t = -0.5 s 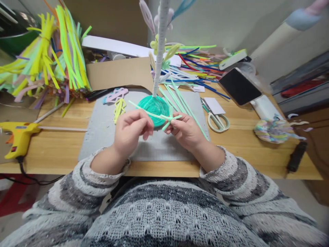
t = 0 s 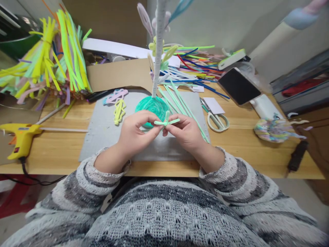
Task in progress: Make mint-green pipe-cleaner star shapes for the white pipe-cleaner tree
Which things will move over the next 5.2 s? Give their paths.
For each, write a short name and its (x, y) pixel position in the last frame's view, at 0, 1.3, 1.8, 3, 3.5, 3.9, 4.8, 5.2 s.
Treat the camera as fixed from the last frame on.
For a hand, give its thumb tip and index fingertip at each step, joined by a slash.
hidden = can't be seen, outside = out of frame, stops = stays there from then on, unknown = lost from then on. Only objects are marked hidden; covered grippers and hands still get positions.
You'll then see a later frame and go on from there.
mint-green pipe-cleaner star: (166, 123) (161, 125) (162, 130) (158, 118) (162, 120) (162, 121) (162, 123) (160, 124)
left hand: (162, 126)/(160, 127) (163, 123)/(161, 124) (166, 132)/(161, 134) (161, 117)/(155, 123) (164, 121)/(160, 122) (164, 123)/(161, 124) (165, 124)/(161, 126) (163, 125)/(158, 130)
right hand: (165, 127)/(166, 124) (167, 131)/(165, 131) (163, 131)/(168, 132) (165, 129)/(158, 124) (163, 122)/(165, 121) (163, 125)/(163, 123) (168, 124)/(164, 126) (166, 122)/(165, 123)

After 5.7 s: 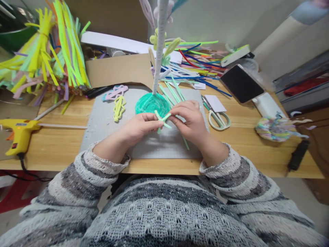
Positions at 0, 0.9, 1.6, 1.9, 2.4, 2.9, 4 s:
mint-green pipe-cleaner star: (162, 121) (161, 119) (162, 117) (159, 115) (160, 116) (162, 117) (161, 119)
left hand: (165, 124)/(161, 128) (162, 117)/(161, 114) (164, 119)/(161, 119) (162, 116)/(158, 118) (161, 116)/(159, 117) (163, 118)/(160, 118) (166, 120)/(160, 119)
right hand: (168, 117)/(167, 118) (165, 122)/(164, 123) (166, 120)/(164, 121) (170, 117)/(167, 119) (167, 119)/(167, 121) (163, 120)/(166, 120) (161, 123)/(164, 122)

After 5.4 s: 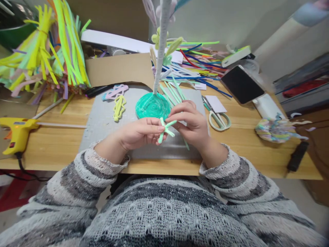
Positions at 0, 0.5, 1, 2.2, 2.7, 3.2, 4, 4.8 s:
mint-green pipe-cleaner star: (166, 128) (159, 113) (162, 114) (166, 121) (164, 117) (161, 112) (162, 118) (166, 120)
left hand: (166, 129)/(165, 131) (164, 114)/(157, 117) (166, 116)/(159, 113) (169, 123)/(161, 127) (167, 118)/(159, 123) (161, 113)/(156, 116) (163, 120)/(160, 120) (167, 121)/(164, 124)
right hand: (170, 122)/(166, 124) (165, 123)/(166, 119) (166, 120)/(168, 124) (170, 121)/(174, 128) (165, 122)/(167, 127) (167, 123)/(159, 118) (172, 122)/(166, 122) (167, 123)/(168, 121)

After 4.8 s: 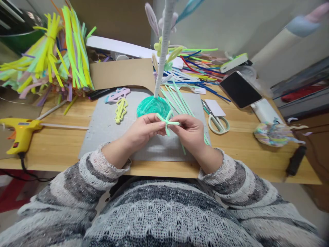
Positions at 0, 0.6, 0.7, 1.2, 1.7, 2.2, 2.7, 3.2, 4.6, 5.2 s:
mint-green pipe-cleaner star: (167, 123) (167, 126) (166, 123) (160, 117) (165, 127) (165, 124) (166, 118) (165, 119) (161, 118) (164, 121)
left hand: (168, 124)/(164, 127) (169, 127)/(166, 128) (167, 124)/(164, 124) (163, 119)/(158, 120) (169, 131)/(165, 129) (167, 126)/(163, 127) (170, 121)/(164, 121) (170, 121)/(163, 121) (165, 117)/(160, 121) (168, 122)/(163, 124)
right hand: (168, 125)/(168, 124) (168, 128)/(169, 127) (168, 126)/(168, 126) (167, 128)/(164, 128) (169, 126)/(168, 128) (170, 127)/(166, 127) (167, 120)/(169, 120) (166, 123)/(167, 121) (167, 122)/(167, 121) (168, 128)/(163, 129)

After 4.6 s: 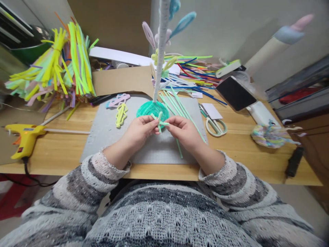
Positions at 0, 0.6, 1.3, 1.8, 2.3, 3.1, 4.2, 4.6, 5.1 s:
left hand: (163, 121)/(159, 125) (166, 125)/(161, 127) (164, 122)/(159, 124) (166, 126)/(161, 124) (166, 128)/(161, 127) (164, 126)/(160, 127) (165, 128)/(161, 128) (166, 129)/(161, 130) (162, 121)/(156, 124)
right hand: (164, 125)/(165, 125) (166, 131)/(162, 132) (166, 126)/(166, 124) (164, 124)/(167, 125) (164, 128)/(165, 126) (166, 128)/(164, 128) (163, 127)/(165, 127) (165, 128)/(166, 130) (174, 117)/(178, 113)

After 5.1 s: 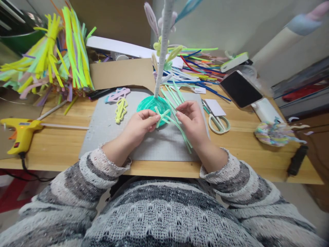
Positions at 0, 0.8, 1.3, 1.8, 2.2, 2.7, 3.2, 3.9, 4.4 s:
mint-green pipe-cleaner star: (161, 117) (163, 119) (164, 120) (160, 119) (165, 127) (165, 126) (165, 125) stops
left hand: (164, 117)/(157, 120) (167, 122)/(162, 125) (169, 122)/(163, 122) (164, 119)/(158, 122) (167, 128)/(162, 130) (168, 129)/(163, 128) (169, 127)/(163, 125) (167, 125)/(163, 124) (167, 124)/(163, 121)
right hand: (177, 112)/(181, 109) (166, 125)/(168, 132) (166, 123)/(166, 123) (173, 125)/(168, 131) (171, 129)/(166, 131) (170, 128)/(166, 130) (169, 127)/(166, 127) (167, 125)/(169, 127) (167, 123)/(168, 124)

